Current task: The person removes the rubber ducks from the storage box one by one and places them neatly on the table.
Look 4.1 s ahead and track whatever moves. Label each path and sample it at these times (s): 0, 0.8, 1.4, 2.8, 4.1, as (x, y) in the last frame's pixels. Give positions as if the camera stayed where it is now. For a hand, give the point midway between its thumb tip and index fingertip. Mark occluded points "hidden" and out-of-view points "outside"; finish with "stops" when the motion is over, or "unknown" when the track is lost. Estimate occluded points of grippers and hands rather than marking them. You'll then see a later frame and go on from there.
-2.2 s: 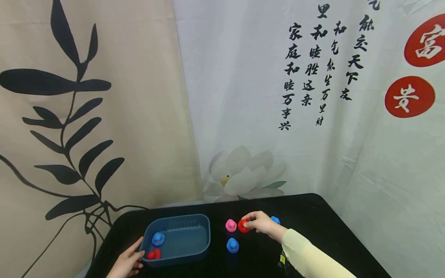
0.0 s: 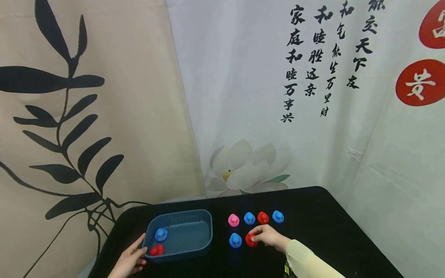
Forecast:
right hand: (247, 237) (242, 218) (211, 213) (156, 238) (148, 253)

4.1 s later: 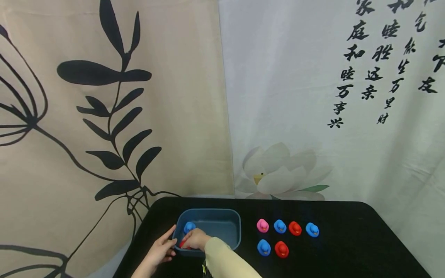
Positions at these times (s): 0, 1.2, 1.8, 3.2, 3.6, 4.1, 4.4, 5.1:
red toy hat: (184, 242) (196, 235) (213, 233) (273, 225) (287, 226) (297, 236) (300, 241) (301, 249)
right hand: (178, 246) (191, 231) (208, 230) (267, 222) (281, 223) (291, 234) (295, 240) (296, 248)

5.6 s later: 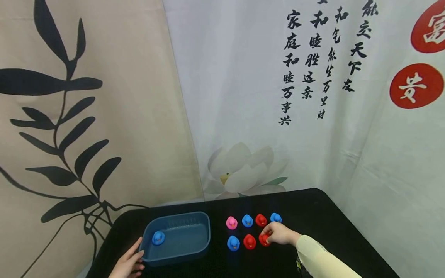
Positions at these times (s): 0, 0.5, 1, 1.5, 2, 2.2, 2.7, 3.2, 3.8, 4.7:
right hand: (261, 239) (260, 237) (260, 235) (262, 231) (245, 212) (230, 212) (188, 216) (169, 221) (159, 223) (151, 232)

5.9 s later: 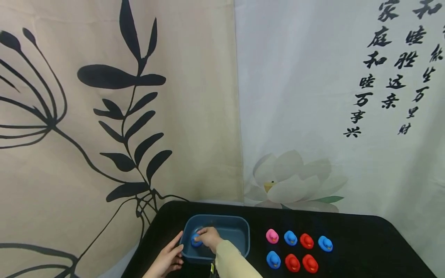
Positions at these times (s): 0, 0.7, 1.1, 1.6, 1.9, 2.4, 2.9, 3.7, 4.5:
blue toy hat: (196, 239) (200, 231) (209, 230) (235, 236) (249, 237) (272, 239) (307, 247) (334, 264) (331, 264)
right hand: (192, 236) (196, 228) (206, 226) (232, 231) (246, 233) (270, 235) (305, 242) (331, 259) (328, 260)

